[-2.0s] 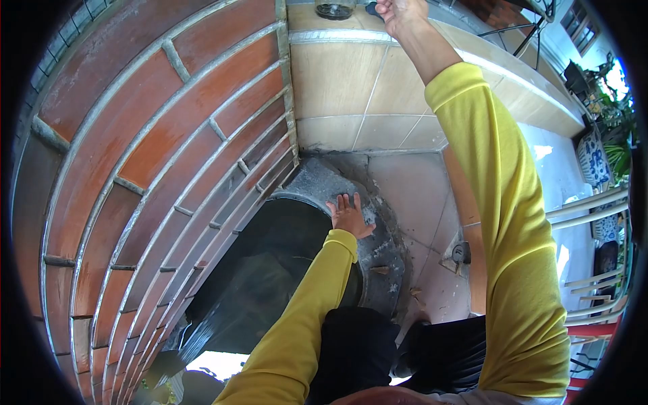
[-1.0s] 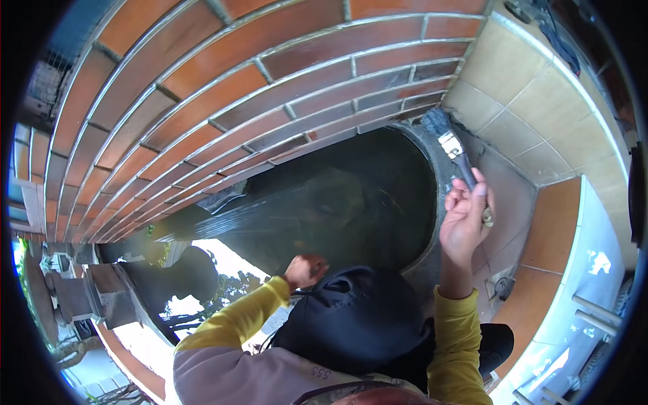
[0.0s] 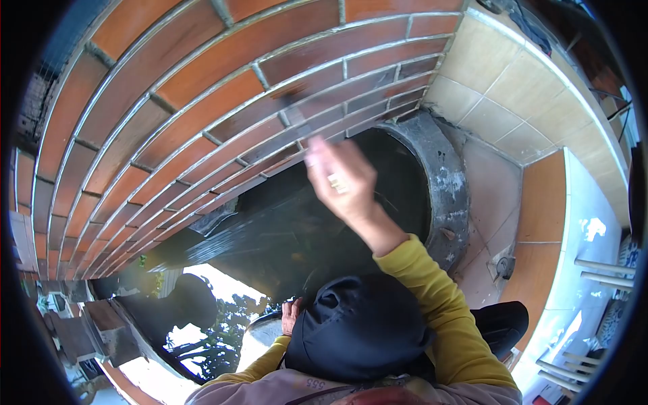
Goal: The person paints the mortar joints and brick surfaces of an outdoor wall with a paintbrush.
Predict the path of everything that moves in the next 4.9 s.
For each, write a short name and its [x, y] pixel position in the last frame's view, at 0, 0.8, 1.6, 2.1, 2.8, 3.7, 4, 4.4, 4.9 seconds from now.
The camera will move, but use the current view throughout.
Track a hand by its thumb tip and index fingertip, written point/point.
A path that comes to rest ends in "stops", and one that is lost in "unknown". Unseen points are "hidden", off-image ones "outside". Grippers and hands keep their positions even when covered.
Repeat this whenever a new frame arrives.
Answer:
black-bristled paintbrush: [306, 136] [221, 179] [344, 112] [225, 184] [205, 190] [326, 136] [214, 212] [336, 145] [277, 157]
right hand: [310, 161]/[313, 140] [238, 193]/[231, 170] [347, 132]/[350, 119] [240, 197]/[233, 182] [218, 206]/[212, 194] [321, 154]/[325, 141] [227, 223]/[219, 211] [326, 163]/[329, 152] [286, 171]/[284, 159]

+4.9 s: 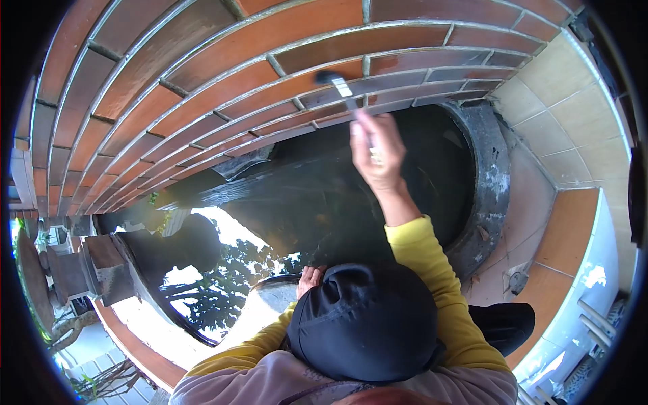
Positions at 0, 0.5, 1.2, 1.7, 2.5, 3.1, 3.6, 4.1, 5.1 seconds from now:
black-bristled paintbrush: [352, 106] [304, 133] [286, 151] [411, 113] [320, 140] [320, 134] [351, 130] [436, 108] [483, 104]
right hand: [357, 125]/[361, 111] [310, 154]/[309, 140] [297, 166]/[297, 149] [397, 130]/[404, 116] [331, 153]/[333, 136] [330, 150]/[332, 137] [355, 149]/[358, 137] [423, 123]/[429, 115] [478, 115]/[484, 110]

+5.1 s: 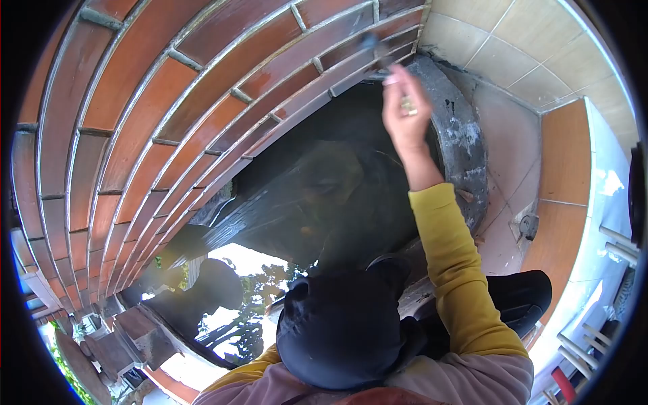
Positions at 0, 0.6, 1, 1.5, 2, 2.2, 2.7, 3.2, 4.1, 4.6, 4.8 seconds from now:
black-bristled paintbrush: [388, 66] [339, 98] [231, 199] [293, 143] [333, 120] [302, 135] [322, 121] [257, 157] [230, 194] [252, 164] [220, 193]
right hand: [387, 81]/[390, 72] [344, 111]/[343, 101] [245, 207]/[239, 196] [290, 165]/[290, 148] [332, 134]/[334, 121] [298, 154]/[300, 137] [317, 138]/[321, 123] [264, 171]/[258, 160] [248, 199]/[241, 187] [257, 186]/[255, 170] [235, 204]/[228, 192]

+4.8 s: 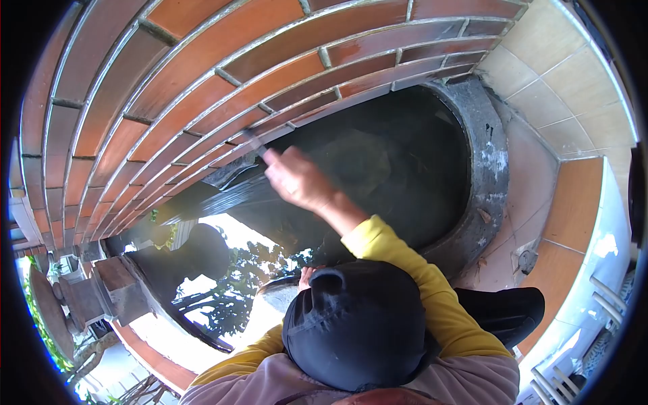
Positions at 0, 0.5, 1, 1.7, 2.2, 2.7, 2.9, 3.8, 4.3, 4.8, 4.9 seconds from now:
black-bristled paintbrush: [263, 152] [275, 137] [427, 100] [308, 122] [458, 93] [345, 114] [439, 110] [294, 155] [375, 120] [209, 179] [238, 161]
right hand: [276, 169]/[274, 154] [281, 160]/[280, 143] [410, 109]/[414, 98] [309, 145]/[310, 132] [448, 101]/[452, 93] [353, 132]/[352, 121] [428, 119]/[433, 110] [305, 174]/[302, 157] [370, 134]/[372, 123] [216, 190]/[211, 178] [250, 170]/[244, 160]

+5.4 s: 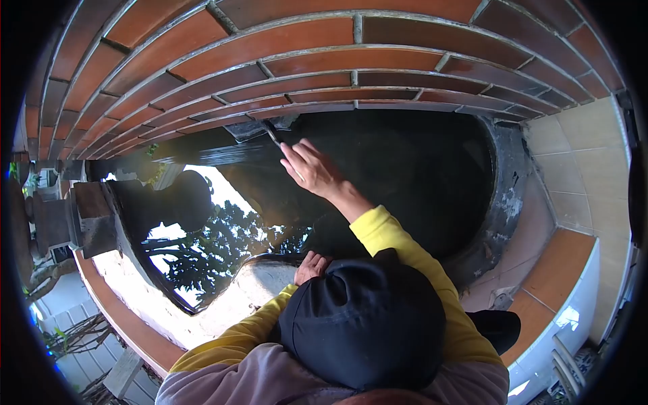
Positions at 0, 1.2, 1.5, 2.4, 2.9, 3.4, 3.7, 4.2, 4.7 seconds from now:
black-bristled paintbrush: [278, 143] [320, 131] [328, 126] [410, 178] [520, 239] [548, 242] [553, 238] [542, 231] [542, 229]
left hand: [327, 268]/[330, 258] [325, 271]/[329, 261] [324, 270]/[328, 259] [339, 276]/[327, 258] [338, 271]/[324, 258] [330, 261]/[316, 253] [348, 265]/[340, 252] [384, 272]/[383, 263] [361, 284]/[358, 276]
right hand: [288, 160]/[288, 143] [316, 146]/[320, 132] [331, 139]/[332, 129] [416, 194]/[417, 180] [527, 260]/[524, 242] [552, 262]/[551, 240] [557, 257]/[554, 236] [551, 246]/[545, 228] [550, 242]/[544, 225]

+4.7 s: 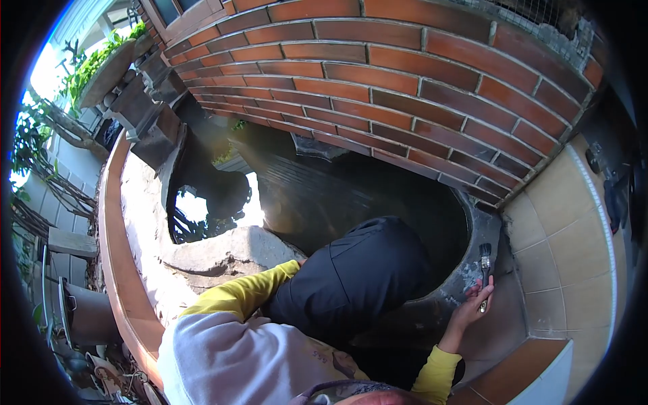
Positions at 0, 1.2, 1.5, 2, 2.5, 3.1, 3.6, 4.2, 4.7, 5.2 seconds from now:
black-bristled paintbrush: [486, 274] [481, 272] [481, 273] [474, 265] [569, 241] hidden [628, 161] [604, 154] [607, 150] [614, 151]
left hand: [317, 276]/[319, 274] [316, 276]/[319, 272] [315, 278]/[318, 274] [315, 274]/[317, 270] [333, 262]/[336, 258] [411, 224]/[423, 210] [529, 111]/[545, 82] unknown
right hand: [492, 286]/[491, 274] [484, 283]/[484, 272] [483, 283]/[484, 273] [473, 276]/[477, 267] [566, 253]/[571, 247] unknown

